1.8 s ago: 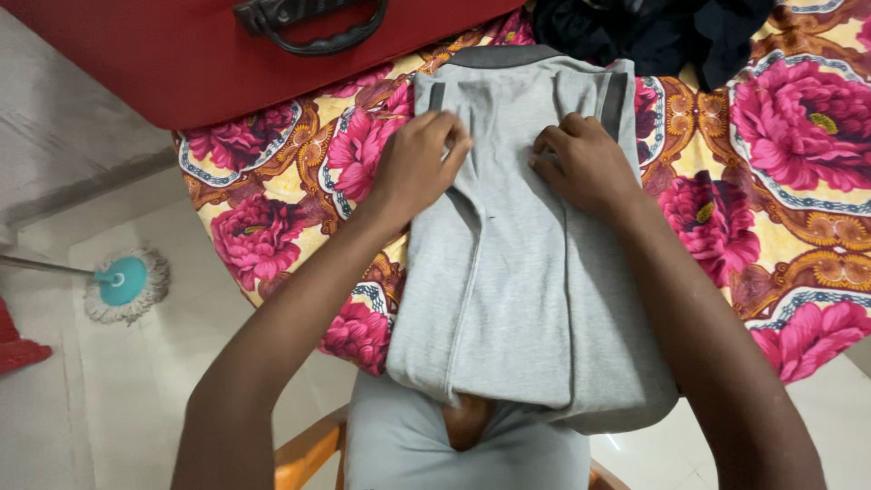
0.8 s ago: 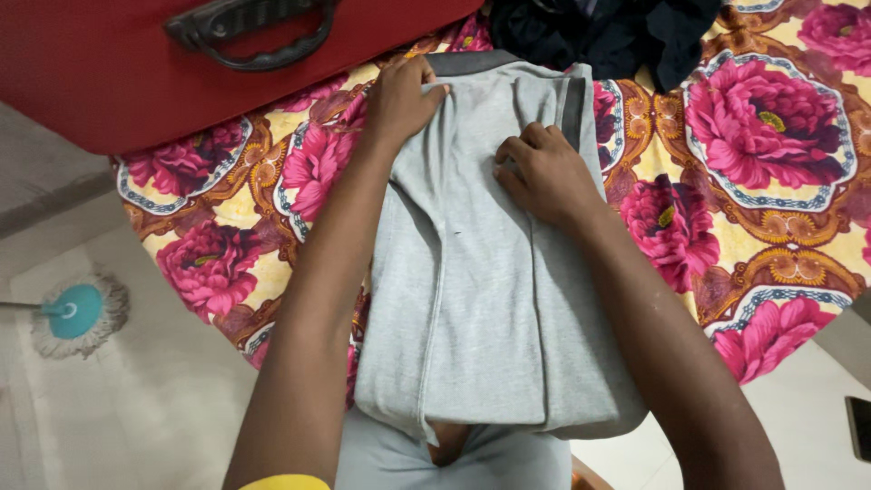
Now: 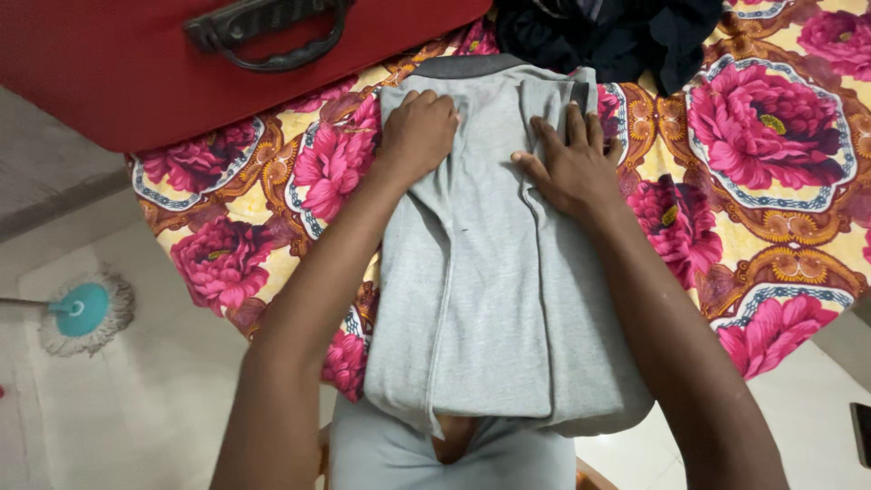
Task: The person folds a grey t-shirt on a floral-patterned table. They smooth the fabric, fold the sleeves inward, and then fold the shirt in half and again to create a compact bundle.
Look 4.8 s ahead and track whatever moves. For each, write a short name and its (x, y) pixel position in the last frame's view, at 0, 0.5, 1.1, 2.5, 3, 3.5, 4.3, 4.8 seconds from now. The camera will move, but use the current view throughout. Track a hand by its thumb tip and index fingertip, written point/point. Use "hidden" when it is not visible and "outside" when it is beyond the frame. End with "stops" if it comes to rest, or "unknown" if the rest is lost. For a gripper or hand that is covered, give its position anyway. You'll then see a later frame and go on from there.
grey polo t-shirt: (501, 245) (503, 246) (503, 246) (506, 283) (510, 300) (525, 304) (514, 254) (514, 235)
left hand: (457, 119)/(446, 115) (481, 237)/(454, 164) (445, 410)/(442, 398) outside/(388, 454) outside (366, 403)/(370, 391) (420, 221)/(418, 226) (403, 186)/(397, 208)
right hand: (515, 158)/(536, 117) (508, 181)/(522, 128) (562, 397)/(563, 328) outside/(622, 468) outside (755, 489)/(741, 459) (636, 225)/(632, 224) (627, 193)/(647, 162)

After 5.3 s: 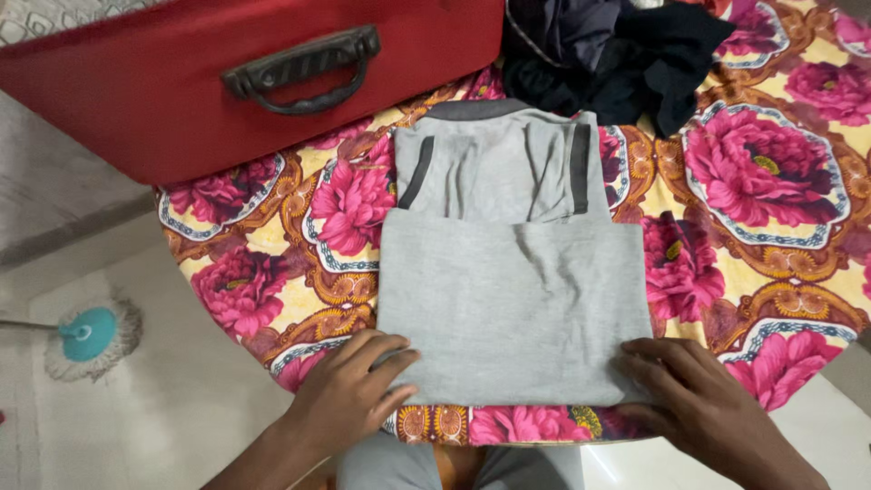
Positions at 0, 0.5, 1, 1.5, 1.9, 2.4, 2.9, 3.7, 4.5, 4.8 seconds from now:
grey polo t-shirt: (509, 265) (509, 253) (504, 338) (500, 243) (502, 253) (510, 241) (528, 138) (517, 202) (520, 210) (514, 209)
left hand: (414, 396)/(413, 356) (389, 393)/(393, 370) (324, 441)/(320, 424) (389, 172)/(385, 171) (409, 210)/(393, 191) (414, 207)/(400, 201) (413, 184)/(412, 147) (428, 167)/(402, 179) (428, 210)/(411, 183) (438, 158)/(407, 156)
right hand: (623, 417)/(621, 358) (660, 393)/(653, 366) (720, 400)/(731, 369) (597, 170)/(581, 156) (564, 203)/(580, 178) (583, 193)/(592, 179) (655, 194)/(646, 158) (598, 169)/(619, 160) (607, 229)/(639, 230) (608, 161)/(635, 159)

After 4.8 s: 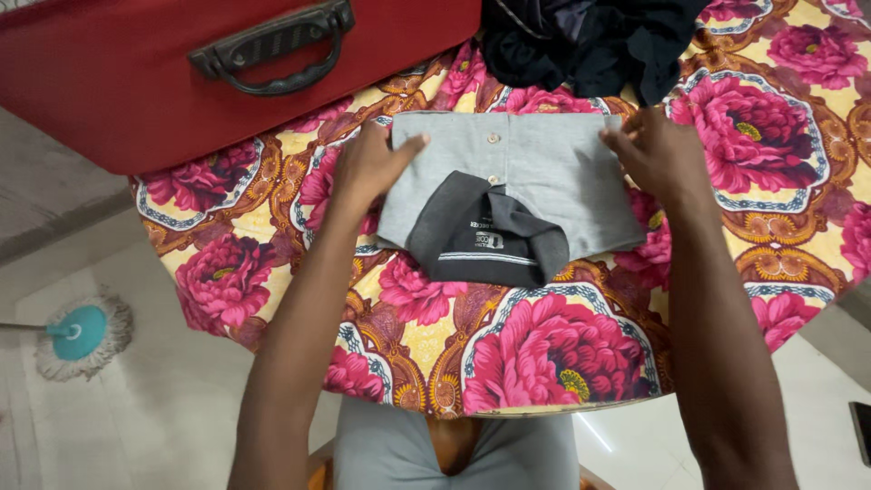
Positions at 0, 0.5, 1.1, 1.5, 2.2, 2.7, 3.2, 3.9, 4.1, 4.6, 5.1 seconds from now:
grey polo t-shirt: (508, 192) (508, 194) (510, 191) (509, 193) (507, 188) (505, 186) (503, 190) (508, 193) (510, 193) (513, 190) (513, 173)
left hand: (428, 142)/(396, 142) (416, 119)/(399, 139) (415, 121)/(401, 135) (416, 127)/(390, 117) (410, 125)/(393, 116) (409, 126)/(395, 115) (468, 162)/(440, 107) (412, 141)/(389, 139) (414, 146)/(385, 164) (422, 154)/(398, 161) (426, 145)/(423, 113)
right hand: (603, 139)/(629, 136) (603, 109)/(628, 117) (607, 112)/(629, 97) (607, 106)/(631, 100) (593, 103)/(627, 98) (593, 112)/(615, 103) (528, 150)/(544, 103) (577, 133)/(619, 141) (584, 141)/(626, 166) (585, 141)/(625, 121) (599, 141)/(586, 132)

